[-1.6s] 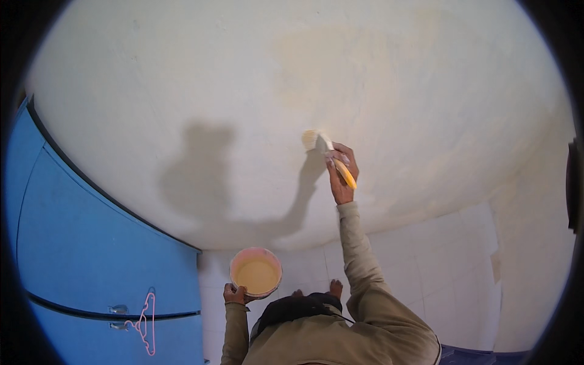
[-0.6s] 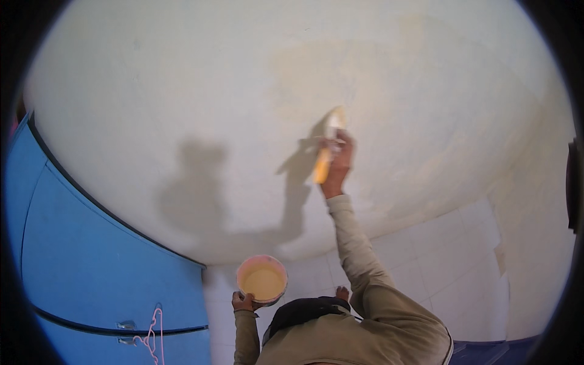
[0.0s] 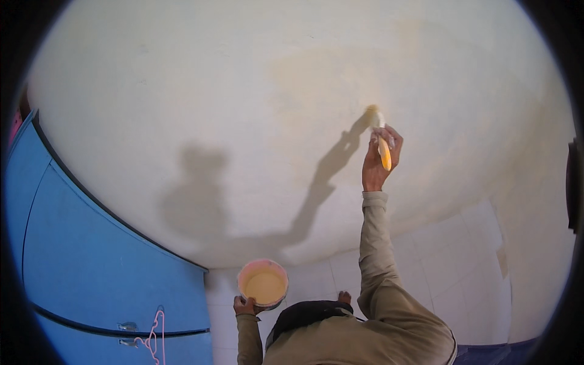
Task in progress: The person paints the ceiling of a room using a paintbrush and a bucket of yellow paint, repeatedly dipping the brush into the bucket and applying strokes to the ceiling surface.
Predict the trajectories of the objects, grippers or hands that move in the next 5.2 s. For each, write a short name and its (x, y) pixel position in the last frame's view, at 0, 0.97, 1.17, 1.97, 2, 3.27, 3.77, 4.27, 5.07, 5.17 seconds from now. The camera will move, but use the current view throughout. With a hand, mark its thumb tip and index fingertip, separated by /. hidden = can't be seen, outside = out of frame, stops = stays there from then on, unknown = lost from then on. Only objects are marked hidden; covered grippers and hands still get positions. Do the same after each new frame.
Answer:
paintbrush with orange handle: (381, 135) (341, 189) (329, 201) (319, 210) (316, 212) (336, 206) (386, 202) (285, 270) (272, 289) (298, 280)
small pink paint bucket: (263, 284) (256, 284) (256, 285) (256, 289) (256, 289) (255, 290) (255, 287) (269, 286) (270, 289) (278, 285)
left hand: (250, 298)/(245, 301) (240, 295)/(236, 295) (241, 297)/(237, 296) (240, 300)/(236, 298) (239, 300)/(236, 298) (239, 301)/(235, 297) (239, 300)/(235, 299) (253, 297)/(245, 296) (256, 296)/(248, 293) (262, 296)/(255, 291)
right hand: (370, 136)/(368, 129) (336, 188)/(343, 178) (323, 206)/(323, 199) (315, 215)/(315, 205) (317, 213)/(318, 204) (332, 209)/(336, 201) (382, 204)/(385, 198) (281, 275)/(276, 266) (273, 294)/(270, 286) (297, 288)/(297, 280)

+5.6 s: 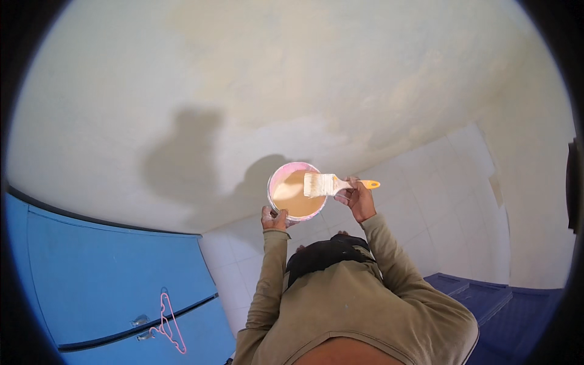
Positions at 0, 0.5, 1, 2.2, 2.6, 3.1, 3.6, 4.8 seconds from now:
paintbrush with orange handle: (338, 184) (332, 185) (335, 176) (302, 144) (364, 119) (339, 134) (313, 146) (383, 117)
small pink paint bucket: (297, 192) (291, 192) (289, 197) (273, 208) (274, 207) (269, 215) stops
left hand: (285, 210)/(277, 208) (280, 209)/(273, 210) (278, 215)/(272, 216) (267, 223)/(262, 225) (269, 223)/(263, 224) (261, 230)/(256, 232) stops
right hand: (354, 181)/(345, 179) (359, 191)/(352, 186) (346, 196)/(339, 184) (308, 161)/(308, 146) (361, 133)/(365, 124) (346, 146)/(343, 136) (321, 161)/(319, 149) (382, 130)/(385, 122)

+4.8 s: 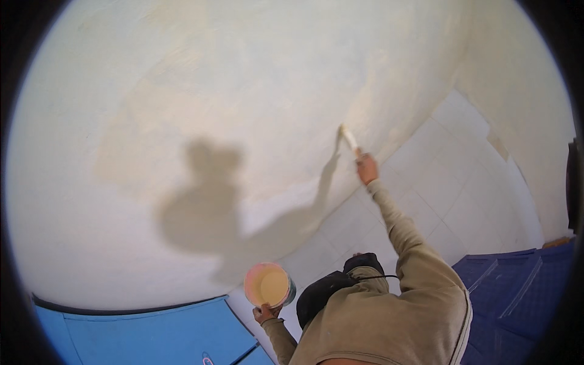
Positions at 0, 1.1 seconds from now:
paintbrush with orange handle: (353, 145) (286, 188)
right hand: (356, 161)/(357, 149) (304, 198)/(301, 190)

